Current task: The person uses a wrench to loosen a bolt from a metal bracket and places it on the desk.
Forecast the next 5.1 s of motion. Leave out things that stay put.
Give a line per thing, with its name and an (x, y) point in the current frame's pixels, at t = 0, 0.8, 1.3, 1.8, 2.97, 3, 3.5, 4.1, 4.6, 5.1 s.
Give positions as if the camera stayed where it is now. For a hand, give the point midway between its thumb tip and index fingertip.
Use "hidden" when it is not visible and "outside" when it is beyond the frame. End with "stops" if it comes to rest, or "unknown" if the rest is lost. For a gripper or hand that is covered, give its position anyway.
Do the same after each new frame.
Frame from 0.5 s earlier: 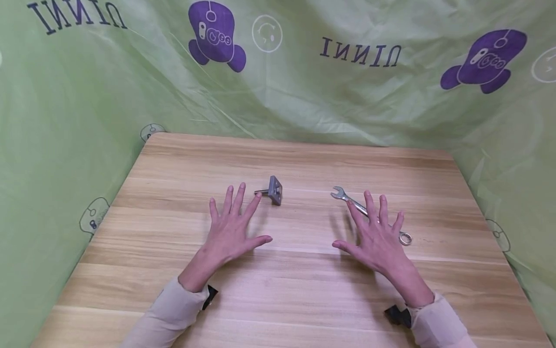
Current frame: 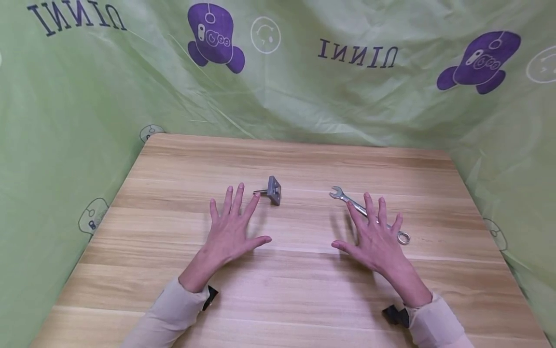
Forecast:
gray square metal bracket: (274, 190) (274, 190) (274, 190) (274, 190) (275, 191) (276, 191) (276, 190) (278, 189) (284, 189) (287, 192)
silver combination wrench: (368, 215) (368, 215) (368, 215) (368, 215) (370, 211) (370, 211) (370, 212) (370, 211) (352, 209) (335, 211)
silver hex bolt: (264, 191) (264, 191) (264, 191) (264, 191) (279, 190) (279, 190) (278, 189) (280, 188) (285, 188) (289, 191)
right hand: (343, 224) (352, 214) (354, 210) (359, 209) (361, 208) (361, 208) (362, 208) (362, 207) (344, 206) (325, 208)

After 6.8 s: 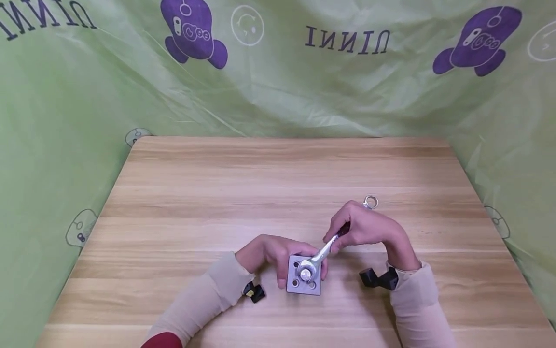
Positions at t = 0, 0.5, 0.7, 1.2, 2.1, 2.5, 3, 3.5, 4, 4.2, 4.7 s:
gray square metal bracket: (304, 275) (295, 232) (288, 202) (277, 191) (281, 195) (295, 214) (300, 261) (297, 261) (284, 203) (280, 191) (275, 190)
silver combination wrench: (338, 237) (355, 211) (355, 200) (332, 203) (327, 208) (342, 212) (335, 230) (337, 228) (345, 206) (335, 205) (315, 212)
silver hex bolt: (305, 275) (295, 230) (289, 200) (278, 189) (283, 193) (297, 211) (301, 260) (298, 260) (285, 201) (281, 189) (277, 188)
left hand: (304, 281) (296, 240) (292, 210) (283, 193) (287, 198) (299, 221) (299, 269) (298, 266) (289, 210) (286, 195) (281, 191)
right hand: (330, 250) (345, 216) (342, 203) (319, 202) (310, 207) (326, 215) (325, 243) (328, 239) (330, 207) (322, 205) (303, 208)

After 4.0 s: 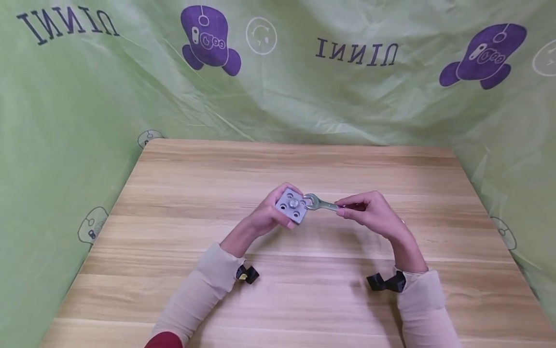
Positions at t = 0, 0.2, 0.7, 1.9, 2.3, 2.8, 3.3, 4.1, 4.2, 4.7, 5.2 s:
gray square metal bracket: (292, 206) (288, 194) (283, 193) (307, 270) (303, 268) (301, 234) (297, 227) (294, 221) (294, 220) (290, 205) (295, 200)
silver combination wrench: (352, 211) (343, 210) (322, 216) (344, 239) (346, 235) (363, 213) (373, 213) (375, 216) stops
silver hex bolt: (294, 204) (289, 192) (286, 191) (307, 269) (304, 268) (301, 232) (298, 225) (295, 219) (295, 218) (292, 204) (299, 199)
left hand: (297, 213) (294, 199) (289, 195) (306, 277) (302, 275) (301, 243) (298, 235) (296, 228) (296, 226) (291, 208) (298, 203)
right hand: (337, 211) (329, 210) (310, 213) (335, 252) (337, 247) (349, 213) (357, 209) (359, 209) (359, 209) (360, 204) (314, 194)

